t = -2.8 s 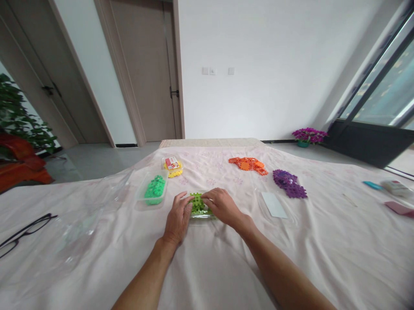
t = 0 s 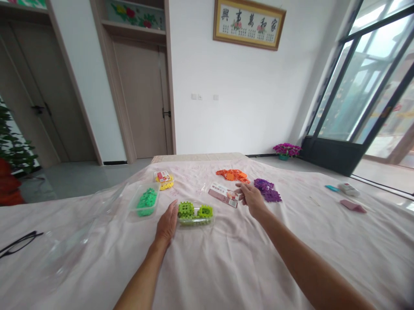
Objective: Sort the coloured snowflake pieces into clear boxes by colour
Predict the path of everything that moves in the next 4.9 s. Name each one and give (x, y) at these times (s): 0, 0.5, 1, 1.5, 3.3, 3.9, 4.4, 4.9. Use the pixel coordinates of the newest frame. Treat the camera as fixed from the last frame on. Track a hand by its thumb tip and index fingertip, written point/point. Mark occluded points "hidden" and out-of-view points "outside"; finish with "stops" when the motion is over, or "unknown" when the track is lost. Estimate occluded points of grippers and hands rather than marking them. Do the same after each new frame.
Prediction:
clear box of lime green pieces: (195, 215) (196, 219) (199, 218) (198, 219) (183, 179) stops
clear labelled lid: (223, 194) (197, 208) (197, 207) (197, 208) (184, 172) stops
right hand: (240, 185)/(236, 186) (213, 194)/(210, 196) (207, 193)/(205, 199) (205, 193)/(207, 201) (190, 182)/(191, 182) (214, 216)/(212, 205) (217, 215)/(215, 206) (218, 215)/(216, 207)

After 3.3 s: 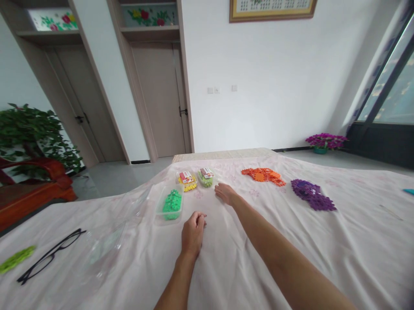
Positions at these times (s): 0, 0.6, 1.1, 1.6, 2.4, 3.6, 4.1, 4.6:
clear plastic box: (139, 207) (139, 207) (137, 208) (135, 209) hidden (248, 246) (234, 233) (235, 243)
clear labelled lid: hidden hidden hidden hidden hidden (245, 223) (198, 201) (204, 198)
left hand: (202, 216)/(206, 217) (199, 217)/(203, 216) (157, 206)/(151, 191) (143, 212)/(142, 212) unknown
right hand: (215, 185)/(216, 185) (248, 226)/(243, 212) (252, 226)/(248, 214) (253, 226)/(249, 215) (254, 226)/(250, 215) (258, 225)/(254, 224) (258, 226)/(251, 214) (265, 223)/(255, 221)

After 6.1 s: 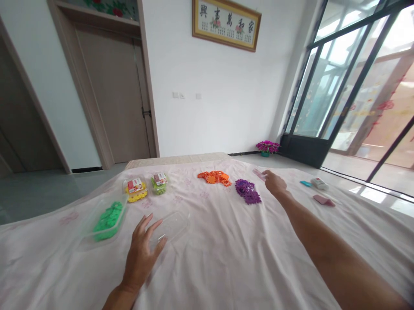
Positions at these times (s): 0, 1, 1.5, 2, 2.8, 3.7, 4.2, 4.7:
clear plastic box: (168, 231) (172, 227) (165, 229) (165, 227) (159, 221) (162, 222) (160, 226) (165, 232)
clear labelled lid: (259, 175) (237, 184) (224, 189) hidden hidden (206, 199) stops
pile of purple snowflake pieces: (248, 191) (241, 197) (219, 223) (208, 227) (187, 219) stops
purple snowflake piece: hidden hidden hidden hidden hidden (201, 212) (199, 204) (196, 204)
left hand: (164, 236)/(161, 222) (165, 235)/(163, 222) (163, 235)/(160, 221) (160, 233)/(150, 215) (152, 224)/(146, 214) (157, 230)/(147, 233) (166, 236)/(167, 226) (142, 230)/(149, 214)
right hand: (266, 178)/(263, 175) (246, 185)/(240, 186) (235, 193)/(231, 190) (225, 209)/(223, 207) unknown

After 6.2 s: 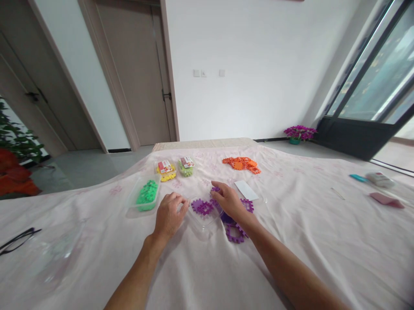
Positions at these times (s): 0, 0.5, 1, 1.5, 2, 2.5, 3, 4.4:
clear plastic box: (202, 219) (207, 227) (207, 224) (212, 224) (210, 228) stops
purple snowflake piece: (202, 207) (204, 219) (204, 219) (200, 215) (197, 212) (197, 215) stops
purple square frame piece: hidden hidden hidden (227, 187) (215, 207) (209, 214) (206, 229) (207, 232)
left hand: (188, 201)/(188, 206) (188, 205)/(187, 212) (187, 204)/(189, 209) (211, 220)/(213, 226) (200, 208)/(200, 206) (198, 209)/(195, 218) (196, 209)/(193, 224) (196, 210)/(194, 221)
right hand: (212, 193)/(209, 185) (232, 190)/(229, 191) (239, 210)/(233, 204) (233, 186)/(228, 183) (222, 205)/(214, 204) (214, 212)/(207, 212) (213, 228)/(206, 226) (219, 231)/(216, 238)

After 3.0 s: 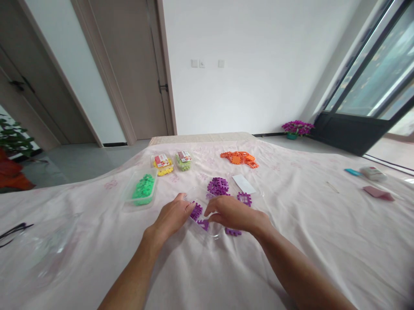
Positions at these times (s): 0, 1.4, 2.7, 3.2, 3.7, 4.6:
clear plastic box: (208, 220) (207, 219) hidden (200, 217) stops
purple snowflake piece: (195, 210) (195, 211) hidden (186, 211) stops
purple snowflake piece: hidden hidden hidden (241, 225) (217, 191) (204, 215)
right hand: (211, 221)/(204, 220) (216, 224)/(214, 231) (239, 210)/(234, 205) (241, 221)/(235, 212) (222, 185)/(221, 189) (201, 216)/(207, 222)

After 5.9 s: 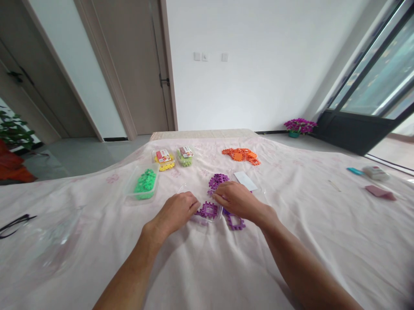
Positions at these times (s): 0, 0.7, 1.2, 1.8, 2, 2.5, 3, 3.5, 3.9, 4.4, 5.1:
dark violet square piece: hidden (227, 205) (224, 183) (192, 198) (188, 204) stops
purple snowflake piece: hidden hidden hidden hidden hidden hidden (229, 204) (228, 197) (211, 189) (207, 206) (208, 206)
left hand: (201, 203)/(198, 213) (183, 198)/(187, 182) (184, 197)/(187, 182) (187, 191)/(189, 182) (188, 193)/(189, 182) (188, 194)/(189, 182) (184, 196)/(185, 181) (182, 193)/(182, 180) (184, 195)/(186, 181) (186, 192)/(187, 181) (183, 195)/(185, 181)
right hand: (215, 196)/(220, 204) (234, 210)/(226, 198) (234, 181)/(228, 178) (206, 197)/(199, 195) (208, 192)/(200, 186) (209, 202)/(196, 196) (239, 207)/(235, 203) (235, 194)/(234, 195) (220, 185)/(215, 187) (208, 205)/(207, 210) (236, 195)/(237, 197)

